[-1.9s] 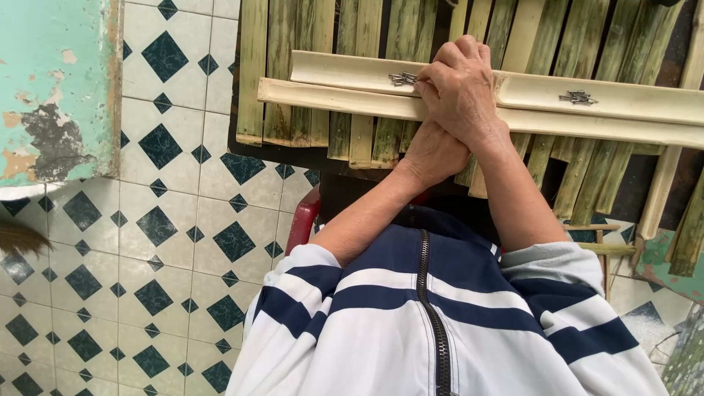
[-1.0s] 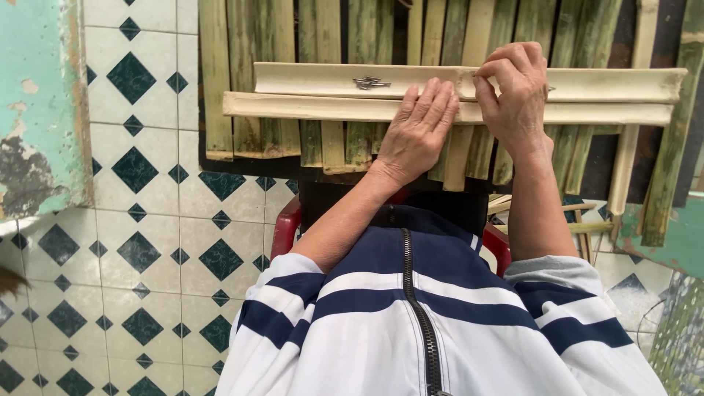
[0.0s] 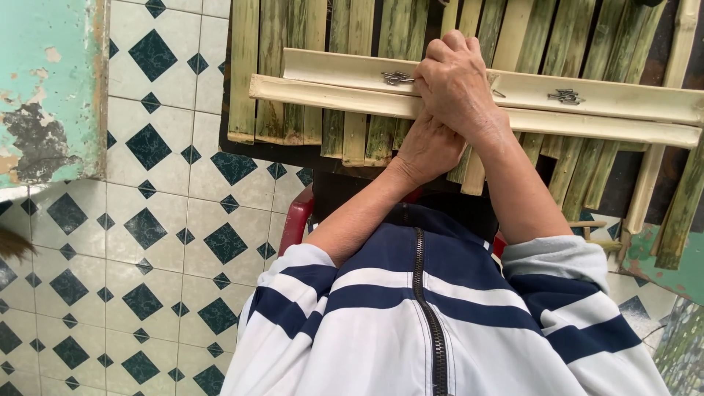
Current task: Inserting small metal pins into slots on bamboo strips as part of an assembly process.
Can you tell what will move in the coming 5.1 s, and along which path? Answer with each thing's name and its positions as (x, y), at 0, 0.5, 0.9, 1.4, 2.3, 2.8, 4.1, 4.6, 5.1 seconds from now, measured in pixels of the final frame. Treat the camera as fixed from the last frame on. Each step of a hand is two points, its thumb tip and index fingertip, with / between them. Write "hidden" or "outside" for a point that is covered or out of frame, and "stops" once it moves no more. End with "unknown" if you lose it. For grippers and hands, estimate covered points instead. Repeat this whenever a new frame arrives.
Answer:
left hand: (463, 129)/(475, 107) (470, 126)/(483, 100) (474, 122)/(488, 102) (480, 123)/(487, 104) (386, 62)/(377, 67) (368, 62)/(379, 68) (373, 61)/(370, 66) (391, 66)/(388, 70) (380, 63)/(388, 67)
right hand: (415, 74)/(422, 75) (438, 73)/(450, 75) (518, 80)/(523, 85) (504, 84)/(514, 84) (412, 72)/(418, 76) (427, 108)/(435, 96) (430, 76)/(431, 82) (421, 70)/(423, 78) (422, 69)/(424, 76)

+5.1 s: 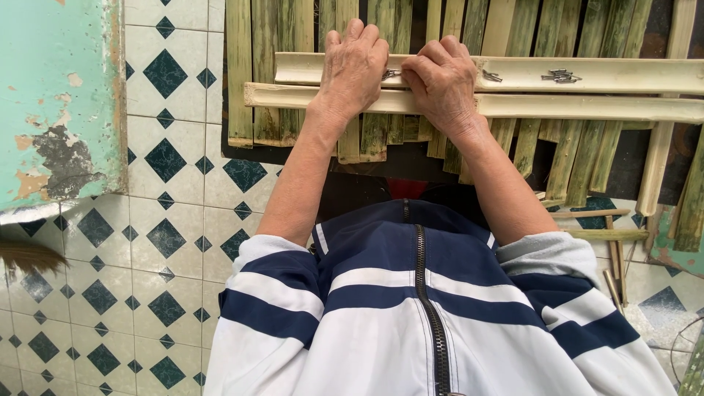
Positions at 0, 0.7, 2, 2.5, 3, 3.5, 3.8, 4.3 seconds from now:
left hand: (366, 59)/(374, 62) (380, 71)/(376, 58) (376, 68)/(370, 67) (376, 66)/(369, 66) (437, 105)/(430, 108) (410, 89)/(405, 90) (384, 82)/(380, 84) (374, 79)/(369, 68)
right hand: (404, 60)/(406, 67) (490, 61)/(496, 64) (497, 78)/(495, 79) (506, 73)/(505, 69) (442, 106)/(444, 104) (509, 66)/(512, 64) (496, 71)/(505, 66) (470, 76)/(474, 75)

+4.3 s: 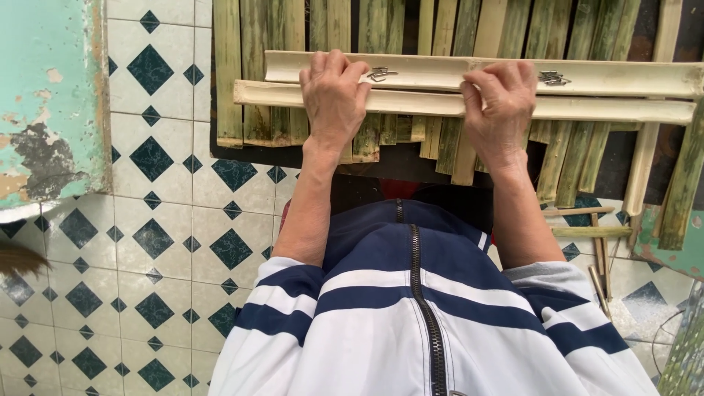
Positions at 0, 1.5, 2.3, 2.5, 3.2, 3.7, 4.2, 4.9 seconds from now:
left hand: (367, 80)/(362, 68) (369, 65)/(373, 77) (367, 71)/(360, 66) (366, 67)/(361, 66) (347, 71)/(360, 68) stops
right hand: (464, 78)/(468, 77) (505, 69)/(508, 74) (402, 77)/(405, 74) (382, 66)/(388, 67) (389, 62)/(398, 70) (389, 63)/(385, 61) (399, 60)/(401, 66) (384, 66)/(385, 61)

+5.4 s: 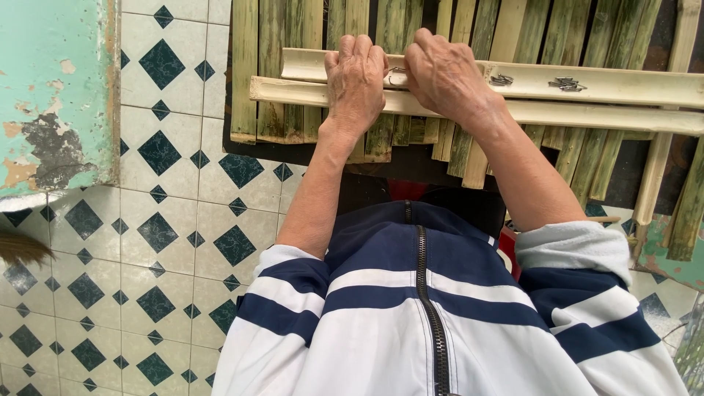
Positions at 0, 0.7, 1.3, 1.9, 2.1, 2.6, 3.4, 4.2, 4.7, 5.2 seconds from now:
left hand: (370, 66)/(379, 68) (410, 77)/(424, 80) (480, 63)/(483, 70) (380, 79)/(371, 80) (393, 77)/(378, 73) (392, 75)/(383, 73) (402, 70)/(397, 74) (472, 82)/(478, 64) (466, 114)/(462, 76) (470, 116)/(459, 80)
right hand: (409, 66)/(420, 64) (526, 65)/(531, 66) (522, 62)/(524, 68) (437, 62)/(444, 69) (401, 68)/(410, 68) (409, 67)/(417, 71) (457, 62)/(459, 71) (519, 80)/(524, 85) (502, 81)/(513, 76) (595, 77)/(593, 80)

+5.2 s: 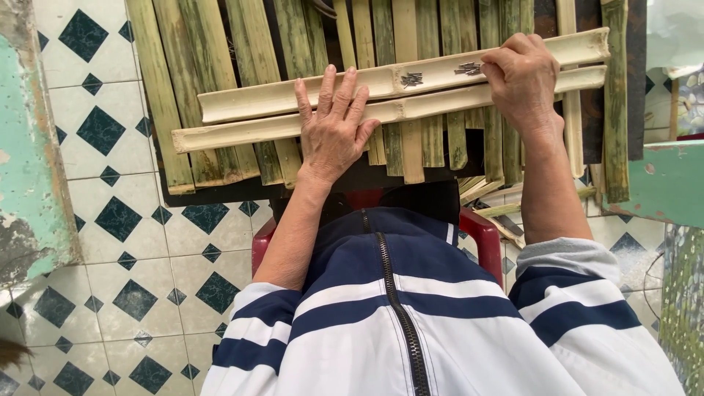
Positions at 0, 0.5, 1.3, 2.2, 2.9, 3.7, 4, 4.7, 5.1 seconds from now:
wide split bamboo strip: (407, 78) (407, 78) (407, 78) (407, 81) (363, 91) stops
left hand: (384, 118)/(366, 87) (420, 77)/(421, 84) (446, 59)/(453, 65) (334, 69)/(350, 70) (280, 89)/(275, 87) (377, 94)/(381, 100) (376, 86)/(379, 95) (391, 70)/(396, 77) (395, 68)/(407, 73)
right hand: (486, 57)/(486, 60) (486, 58)/(490, 59) (477, 64)/(480, 64) (504, 65)/(502, 54) (452, 58)/(450, 58) (436, 79)/(438, 74) (435, 77)/(440, 74) (437, 65)/(449, 72) (435, 72)/(444, 73)

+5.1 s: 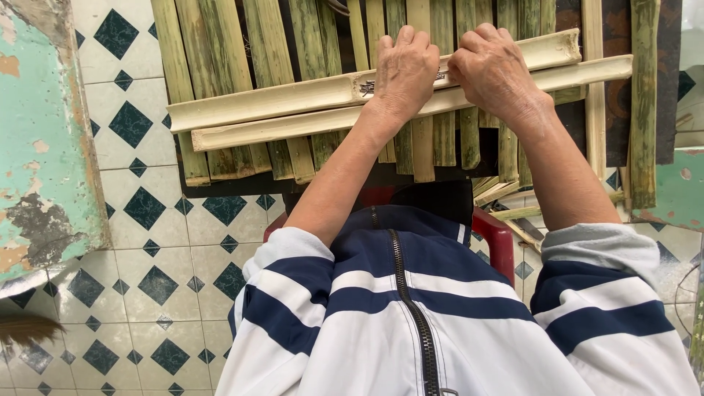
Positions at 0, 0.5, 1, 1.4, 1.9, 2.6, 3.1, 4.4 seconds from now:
left hand: (409, 63)/(422, 68) (391, 64)/(405, 71) (328, 85)/(325, 86) (360, 65)/(361, 66) (434, 66)/(426, 73) (331, 81)/(323, 84) (358, 74)/(350, 77) (421, 48)/(413, 60)
right hand: (450, 67)/(460, 68) (446, 68)/(455, 67) (450, 61)/(461, 65) (459, 62)/(470, 64) (450, 68)/(461, 74) (437, 59)/(445, 62) (447, 59)/(452, 59) (450, 67)/(455, 66)

